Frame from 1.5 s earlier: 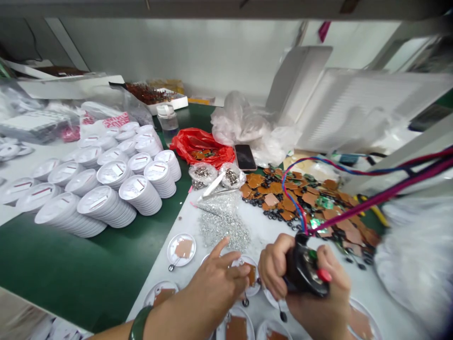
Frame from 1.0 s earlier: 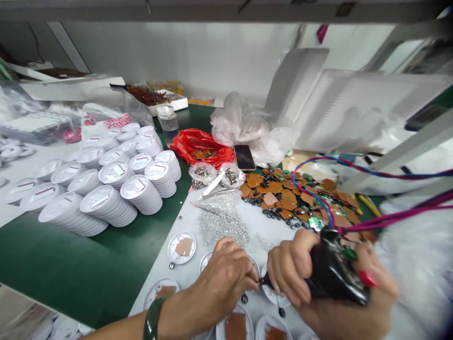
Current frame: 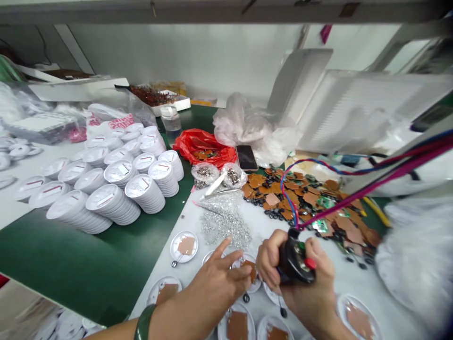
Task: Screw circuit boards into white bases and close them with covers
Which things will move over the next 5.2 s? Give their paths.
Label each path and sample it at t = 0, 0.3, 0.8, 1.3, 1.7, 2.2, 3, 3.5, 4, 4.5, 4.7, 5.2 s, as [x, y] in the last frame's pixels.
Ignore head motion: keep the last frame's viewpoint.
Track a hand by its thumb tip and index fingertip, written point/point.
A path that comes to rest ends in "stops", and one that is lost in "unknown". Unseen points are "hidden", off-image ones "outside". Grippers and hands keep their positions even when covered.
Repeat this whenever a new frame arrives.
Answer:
black electric screwdriver with red button: [293, 262] [284, 262] [296, 262] [291, 237] [315, 247] [318, 248] [318, 250] [284, 242] [271, 243] [263, 234] [268, 235] [271, 234]
left hand: [245, 281]/[254, 286] [248, 280]/[253, 287] [247, 281]/[255, 286] [249, 284]/[256, 289] [260, 265]/[260, 262] [255, 266]/[247, 269] [248, 265]/[250, 276] [249, 290]/[253, 285] [250, 288]/[252, 286] [250, 289]/[251, 289] [234, 269]/[239, 277] [231, 254]/[238, 247]
right hand: [308, 234]/[276, 267] [299, 235]/[268, 265] [320, 239]/[282, 269] [310, 218]/[281, 240] [356, 220]/[305, 248] [370, 217]/[312, 251] [371, 218]/[312, 254] [300, 219]/[269, 245] [282, 220]/[257, 248] [280, 213]/[254, 238] [282, 214]/[253, 238] [293, 211]/[259, 237]

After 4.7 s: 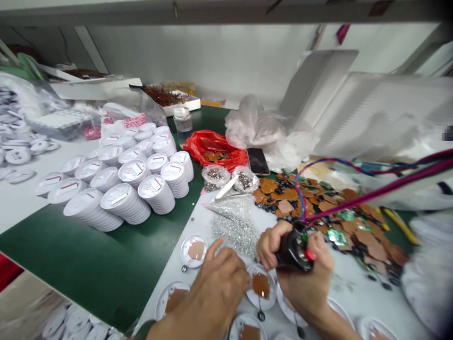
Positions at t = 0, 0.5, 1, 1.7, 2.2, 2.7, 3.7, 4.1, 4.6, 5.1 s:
black electric screwdriver with red button: [293, 250] [299, 251] [305, 246] [299, 263] [285, 257] [261, 252] [268, 247] [279, 258] [275, 263] [261, 267]
left hand: [248, 280]/[252, 289] [243, 263]/[251, 256] [250, 259]/[252, 260] [243, 272]/[241, 273] [242, 273]/[237, 275] [228, 284]/[231, 285] [229, 285]/[233, 287] [240, 275]/[241, 276] [237, 280]/[235, 284] [224, 280]/[234, 287]
right hand: [309, 229]/[275, 252] [326, 228]/[284, 252] [338, 219]/[292, 245] [340, 229]/[285, 267] [320, 221]/[274, 259] [278, 227]/[248, 255] [281, 226]/[255, 251] [316, 227]/[269, 262] [307, 234]/[266, 269] [276, 241]/[245, 273]

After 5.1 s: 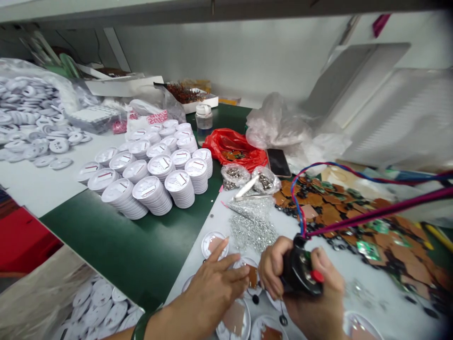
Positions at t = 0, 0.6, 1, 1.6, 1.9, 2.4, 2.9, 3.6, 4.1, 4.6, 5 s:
black electric screwdriver with red button: [298, 270] [306, 245] [290, 238] [311, 243] [297, 240] [283, 234] [293, 237] [314, 236] [320, 241] [311, 249] [287, 246]
left hand: [244, 278]/[254, 286] [252, 284]/[251, 287] [242, 261]/[246, 260] [252, 256]/[252, 255] [238, 245]/[248, 246] [235, 249]/[245, 250] [242, 250]/[250, 251] [254, 253]/[252, 254] [255, 257]/[253, 258] [245, 268]/[258, 270] [249, 291]/[254, 286]
right hand: [315, 246]/[279, 274] [335, 225]/[293, 248] [313, 218]/[278, 237] [351, 218]/[300, 244] [324, 218]/[287, 239] [302, 215]/[271, 236] [318, 215]/[280, 237] [353, 211]/[303, 235] [365, 213]/[311, 237] [344, 220]/[298, 248] [306, 221]/[273, 249]

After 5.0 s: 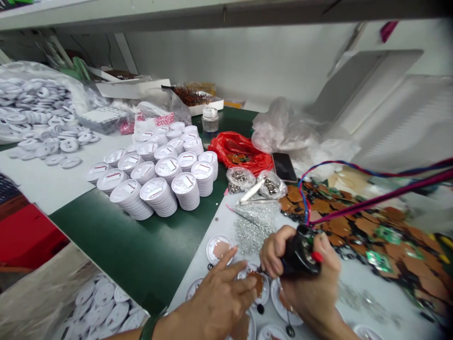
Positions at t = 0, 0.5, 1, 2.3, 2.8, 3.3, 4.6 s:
black electric screwdriver with red button: [297, 255] [280, 257] [293, 245] [253, 232] [250, 222] [241, 222] [258, 218]
left hand: [254, 298]/[259, 293] [258, 296]/[260, 294] [251, 281]/[257, 288] [225, 254]/[223, 254] [219, 256]/[230, 253] [224, 263]/[231, 260] [233, 245]/[230, 245]
right hand: [318, 230]/[283, 257] [295, 234]/[269, 262] [310, 223]/[278, 246] [293, 198]/[244, 235] [272, 197]/[243, 225] [253, 202]/[231, 227] [287, 191]/[251, 219]

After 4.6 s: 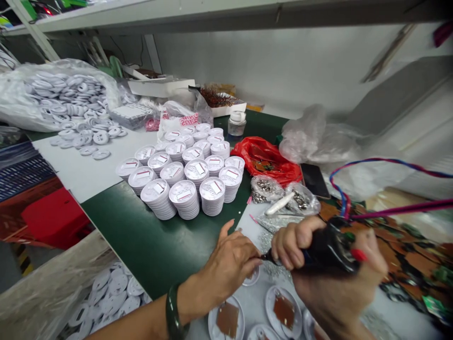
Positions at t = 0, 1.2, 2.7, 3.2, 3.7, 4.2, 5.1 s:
black electric screwdriver with red button: [321, 249] [292, 260] [343, 271] [357, 270] [362, 274] [352, 262] [301, 242]
left hand: [261, 262]/[258, 261] [244, 279]/[258, 276] [270, 280]/[266, 277] [273, 277]/[278, 276] [276, 280]/[278, 281] [251, 272]/[261, 268] [251, 290]/[248, 296]
right hand: [367, 223]/[311, 248] [311, 239]/[275, 264] [397, 245]/[327, 276] [415, 243]/[341, 271] [425, 241]/[346, 273] [411, 231]/[343, 263] [334, 217]/[290, 244]

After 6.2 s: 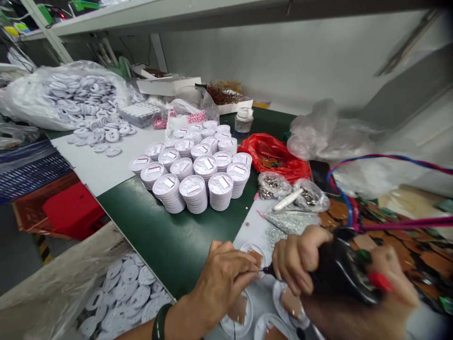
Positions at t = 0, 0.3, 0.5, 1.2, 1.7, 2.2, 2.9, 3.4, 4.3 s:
black electric screwdriver with red button: [333, 269] [338, 284] [338, 289] [383, 320] [333, 321] [289, 309] [375, 283] [358, 271] [433, 312]
left hand: [257, 274]/[260, 278] [256, 280]/[257, 283] [256, 286]/[257, 288] [263, 299]/[262, 299] [225, 313]/[243, 307] [227, 325]/[243, 320] outside/[243, 317] [237, 305]/[255, 301] [280, 290]/[284, 300]
right hand: [395, 236]/[315, 270] [405, 249]/[325, 288] [411, 257]/[333, 294] outside/[374, 329] [372, 289]/[311, 322] [309, 282]/[266, 311] [417, 264]/[348, 282] [383, 247]/[336, 264] outside/[423, 314]

